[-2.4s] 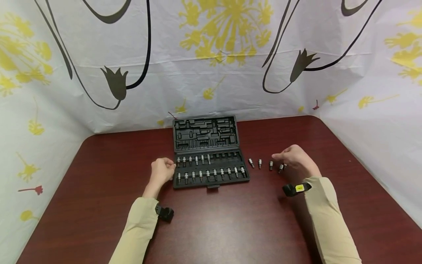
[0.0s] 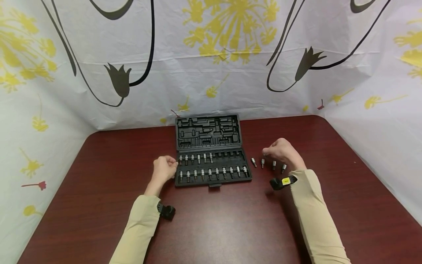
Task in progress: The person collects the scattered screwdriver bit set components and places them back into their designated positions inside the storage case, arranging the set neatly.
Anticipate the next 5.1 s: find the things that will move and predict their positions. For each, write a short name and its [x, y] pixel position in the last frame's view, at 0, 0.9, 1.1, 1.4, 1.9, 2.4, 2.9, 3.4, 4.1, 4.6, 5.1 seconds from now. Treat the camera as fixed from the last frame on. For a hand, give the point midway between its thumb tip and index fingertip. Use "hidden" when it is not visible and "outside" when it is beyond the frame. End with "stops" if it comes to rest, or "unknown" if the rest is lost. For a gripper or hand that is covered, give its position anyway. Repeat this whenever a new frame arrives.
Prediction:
silver socket screwdriver bit: [265, 156] [244, 154] [241, 154] [234, 154] [223, 155] [216, 156] stops
right hand: [273, 153] [252, 151] [248, 150] [242, 150] [230, 150] [223, 153] [221, 154] [222, 153] [225, 151] [235, 149] [250, 150]

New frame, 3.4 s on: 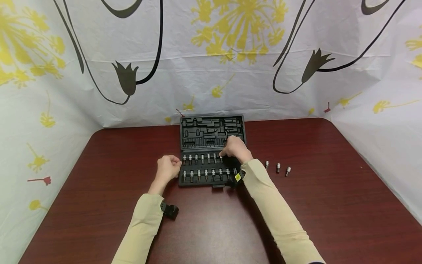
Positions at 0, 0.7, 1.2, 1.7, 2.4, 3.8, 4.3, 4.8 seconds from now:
silver socket screwdriver bit: [288, 171] [288, 171] [288, 171] [288, 171] [288, 171] [289, 172] [289, 171] [280, 164]
right hand: [226, 154] [229, 152] [239, 150] [254, 151] [279, 157] [298, 170] [296, 169] [291, 161]

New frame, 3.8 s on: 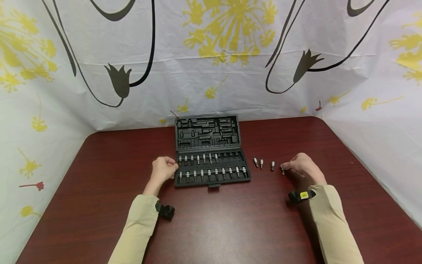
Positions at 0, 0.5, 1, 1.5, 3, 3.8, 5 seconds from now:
silver socket screwdriver bit: [283, 170] [283, 169] [274, 162] [260, 157] [226, 156] [222, 156] [222, 156]
right hand: [292, 168] [289, 167] [284, 159] [269, 154] [234, 152] [226, 153] [229, 152]

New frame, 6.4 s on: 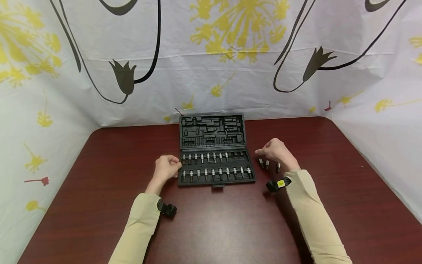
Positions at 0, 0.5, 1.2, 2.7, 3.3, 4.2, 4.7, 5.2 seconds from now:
silver socket screwdriver bit: [278, 167] [278, 167] [280, 168] [265, 158] [250, 156] [233, 156] stops
right hand: [265, 154] [276, 160] [288, 164] [273, 155] [258, 152] [241, 151] stops

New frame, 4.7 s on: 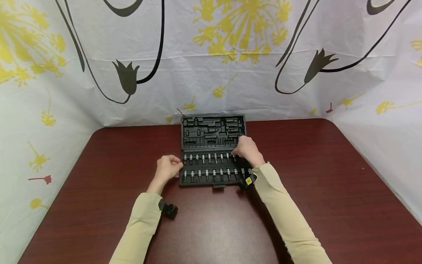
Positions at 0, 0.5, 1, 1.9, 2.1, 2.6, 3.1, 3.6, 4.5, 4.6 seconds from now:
silver socket screwdriver bit: [268, 166] [268, 166] [268, 166] [268, 166] [268, 166] [268, 166] [267, 166] [268, 164] [250, 157] [248, 157]
right hand: [238, 152] [240, 153] [240, 154] [266, 156] [272, 158] [277, 163] [276, 165] [274, 162] [258, 153] [255, 153]

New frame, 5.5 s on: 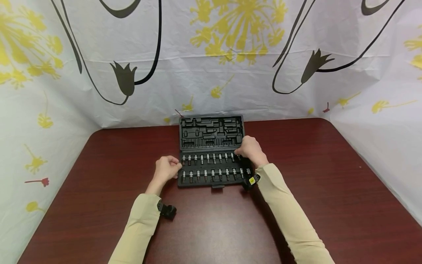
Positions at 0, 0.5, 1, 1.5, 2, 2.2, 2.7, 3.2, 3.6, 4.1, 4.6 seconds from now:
silver socket screwdriver bit: [260, 164] [260, 164] [260, 164] [260, 164] [260, 164] [260, 164] [260, 164] [259, 162] [251, 157] [245, 156] [244, 157]
right hand: [242, 153] [245, 153] [245, 153] [253, 152] [264, 156] [267, 158] [267, 162] [265, 158] [259, 153] [250, 154] [249, 154]

